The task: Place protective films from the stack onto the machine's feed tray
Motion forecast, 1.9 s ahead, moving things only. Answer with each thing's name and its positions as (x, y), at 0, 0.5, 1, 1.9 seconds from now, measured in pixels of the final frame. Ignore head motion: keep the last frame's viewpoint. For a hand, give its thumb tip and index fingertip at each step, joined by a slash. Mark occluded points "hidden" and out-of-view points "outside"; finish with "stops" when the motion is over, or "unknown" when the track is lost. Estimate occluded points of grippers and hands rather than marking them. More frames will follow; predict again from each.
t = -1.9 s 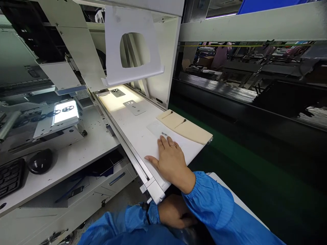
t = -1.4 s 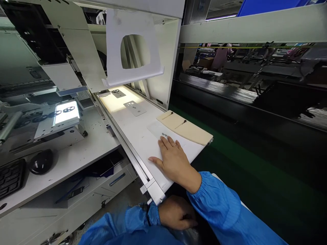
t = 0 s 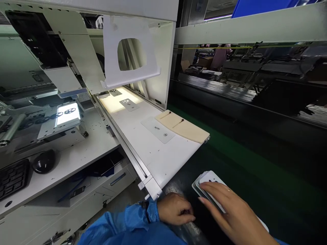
right hand: (205, 196)/(198, 186) (227, 214)/(228, 199) (222, 212)/(222, 193) (222, 211)/(221, 198)

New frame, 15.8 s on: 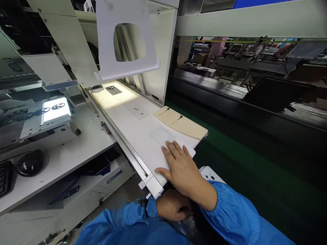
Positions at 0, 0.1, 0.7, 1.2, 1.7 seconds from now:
clear protective film with camera cutouts: (171, 142) (170, 140) (170, 137) (168, 135) (168, 135)
right hand: (154, 168)/(162, 147) (154, 166)/(161, 145) (157, 157)/(163, 141) (185, 181)/(181, 167) (218, 200)/(217, 188)

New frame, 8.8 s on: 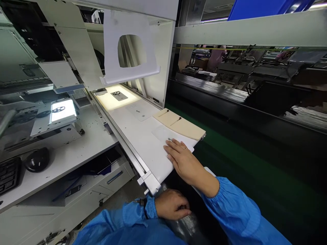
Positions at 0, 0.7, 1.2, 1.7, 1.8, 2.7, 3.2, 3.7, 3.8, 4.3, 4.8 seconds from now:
clear protective film with camera cutouts: (171, 140) (167, 135) (155, 127) stops
right hand: (169, 155)/(163, 146) (164, 155)/(162, 145) (198, 185)/(190, 171) (220, 201)/(218, 191) (218, 202)/(216, 191) (216, 204)/(215, 189) (215, 201)/(214, 186) (215, 200)/(213, 185) (216, 199)/(214, 185) (215, 200)/(213, 186) (216, 201)/(213, 189)

